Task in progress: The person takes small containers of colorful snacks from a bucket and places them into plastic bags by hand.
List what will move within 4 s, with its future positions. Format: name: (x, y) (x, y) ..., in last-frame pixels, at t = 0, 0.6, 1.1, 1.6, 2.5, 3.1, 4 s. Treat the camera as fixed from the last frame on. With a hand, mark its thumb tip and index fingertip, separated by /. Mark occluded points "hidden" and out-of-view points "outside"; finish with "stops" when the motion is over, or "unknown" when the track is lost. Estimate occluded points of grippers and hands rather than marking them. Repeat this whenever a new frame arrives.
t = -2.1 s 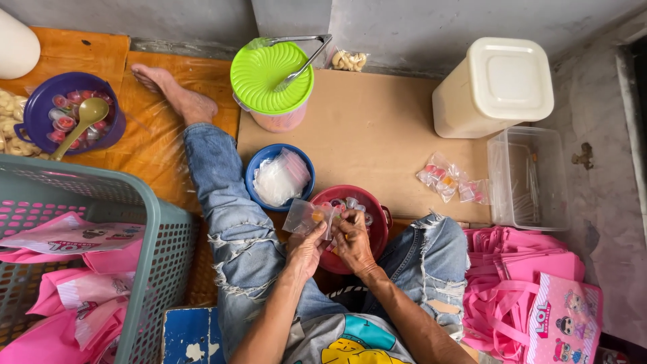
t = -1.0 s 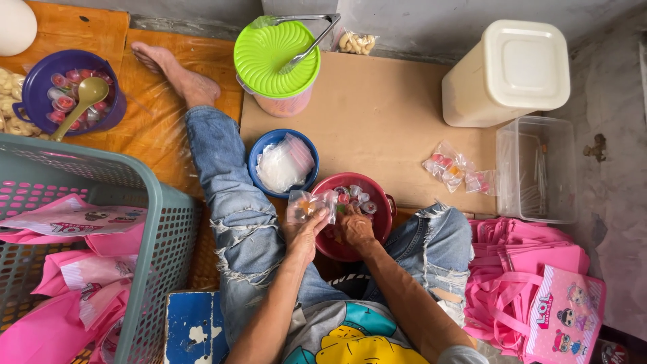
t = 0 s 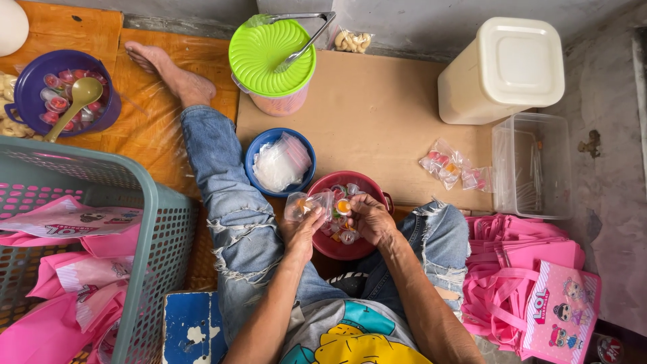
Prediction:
orange jelly cup: (343, 205) (327, 207) (334, 206) (343, 200) (316, 211) (315, 218) (301, 209)
left hand: (321, 207)/(304, 200) (331, 211)/(309, 196) (332, 212)/(310, 197) (327, 209)/(305, 197) (334, 210)/(310, 196) (313, 202)/(311, 196) (321, 207)/(300, 200)
right hand: (349, 204)/(353, 200) (338, 203)/(340, 202) (342, 202)/(344, 200) (351, 197)/(353, 195) (339, 205)/(327, 208) (327, 217)/(321, 213) (340, 230)/(345, 220)

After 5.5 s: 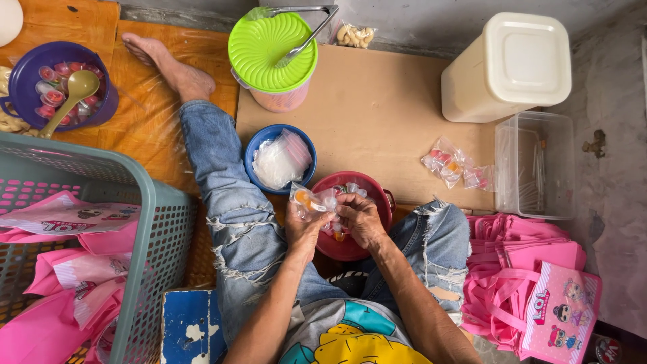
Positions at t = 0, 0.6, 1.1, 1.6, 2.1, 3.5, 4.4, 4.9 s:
small clear plastic bag: (312, 201) (318, 201) (316, 206) (308, 202) (305, 201) (312, 204) (346, 226) (347, 229)
left hand: (339, 213)/(310, 195) (326, 202)/(312, 194) (313, 200)/(304, 198) (306, 195)/(298, 196) (320, 202)/(298, 195) (329, 207)/(307, 196) (340, 214)/(341, 213) (340, 215)/(342, 219)
right hand: (335, 208)/(337, 198) (340, 203)/(337, 200) (335, 211)/(330, 212) (347, 220)/(353, 217) (342, 224)/(352, 216) (332, 210)/(329, 207) (357, 217)/(366, 207) (359, 216)/(365, 207)

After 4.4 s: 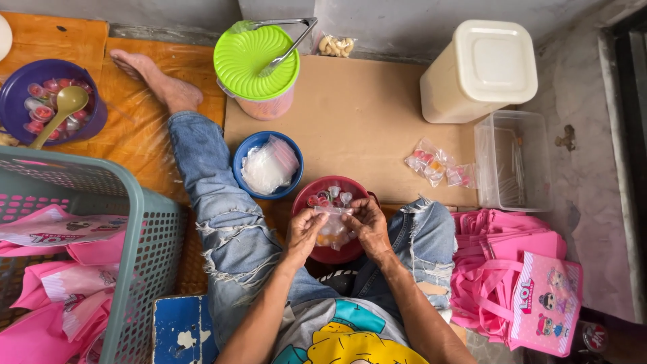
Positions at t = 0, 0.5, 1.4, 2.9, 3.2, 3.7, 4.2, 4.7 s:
right hand: (342, 217)/(351, 206) (345, 216)/(350, 207) (341, 219)/(347, 211) (330, 218)/(342, 208) (336, 217)/(349, 210) (333, 227)/(341, 214) (332, 224)/(337, 216) (344, 222)/(350, 213)

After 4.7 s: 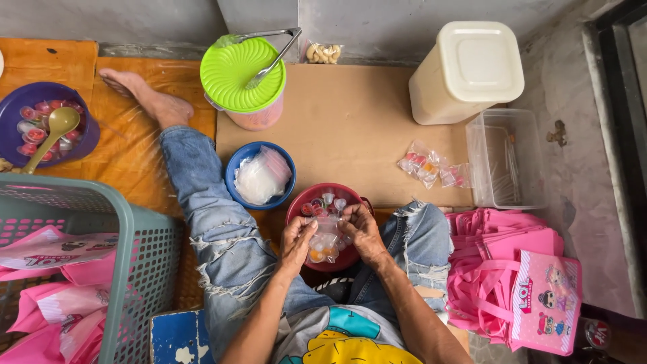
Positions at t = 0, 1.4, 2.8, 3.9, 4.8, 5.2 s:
small clear plastic bag: (326, 239) (324, 240) (325, 238) (406, 175) (421, 151) (421, 151)
left hand: (316, 223)/(318, 225) (319, 227)/(318, 229) (318, 224)/(317, 225) (292, 211)/(289, 210) (271, 175)/(260, 158) (263, 170)/(260, 166)
right hand: (338, 224)/(344, 214) (325, 225)/(336, 214) (326, 222)/(335, 212) (405, 178)/(408, 182) (368, 195)/(367, 196) (367, 192)/(367, 194)

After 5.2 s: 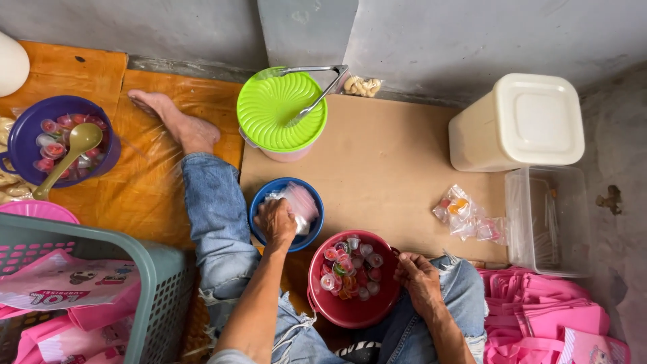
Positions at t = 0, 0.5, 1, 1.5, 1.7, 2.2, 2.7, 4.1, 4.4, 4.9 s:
small clear plastic bag: (275, 210) (333, 256) (276, 217) (351, 311) (358, 304) (351, 308) (338, 286) (305, 270) (318, 267) (307, 270)
orange jelly cup: hidden hidden hidden hidden hidden hidden hidden (336, 283) (328, 279) (313, 273)
left hand: (290, 215)/(288, 212) (319, 252)/(323, 239) (293, 230)/(295, 229) (357, 302)/(362, 274) (360, 304)/(358, 276) (346, 299)/(346, 293) (345, 287)/(346, 294) (312, 264)/(316, 262) (334, 275)/(331, 269) (322, 268)/(328, 264)
right hand: (404, 257)/(402, 258) (372, 279)/(371, 274) (382, 288)/(382, 283) (371, 301)/(373, 292) (367, 304)/(373, 307) (355, 307)/(360, 308) (353, 295)/(358, 284) (346, 291)/(345, 289) (337, 286)/(337, 289) (358, 276)/(363, 272)

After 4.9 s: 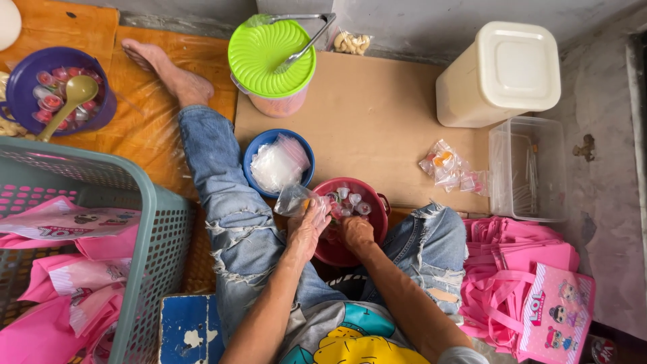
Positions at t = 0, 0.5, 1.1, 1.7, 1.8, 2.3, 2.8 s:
small clear plastic bag: (300, 202) (299, 207) (305, 199) (317, 205) (318, 205) (310, 207) (307, 210)
left hand: (314, 198)/(320, 199) (311, 197)/(317, 199) (318, 199)/(322, 196) (305, 197)/(309, 195) (306, 198)/(309, 195) (313, 204)/(306, 199) (323, 211)/(300, 200)
right hand: (351, 223)/(356, 220) (339, 213)/(344, 213) (326, 216)/(327, 211) (336, 220)/(331, 220) (336, 220)/(330, 222) (339, 212)/(337, 209) (324, 239)/(324, 238)

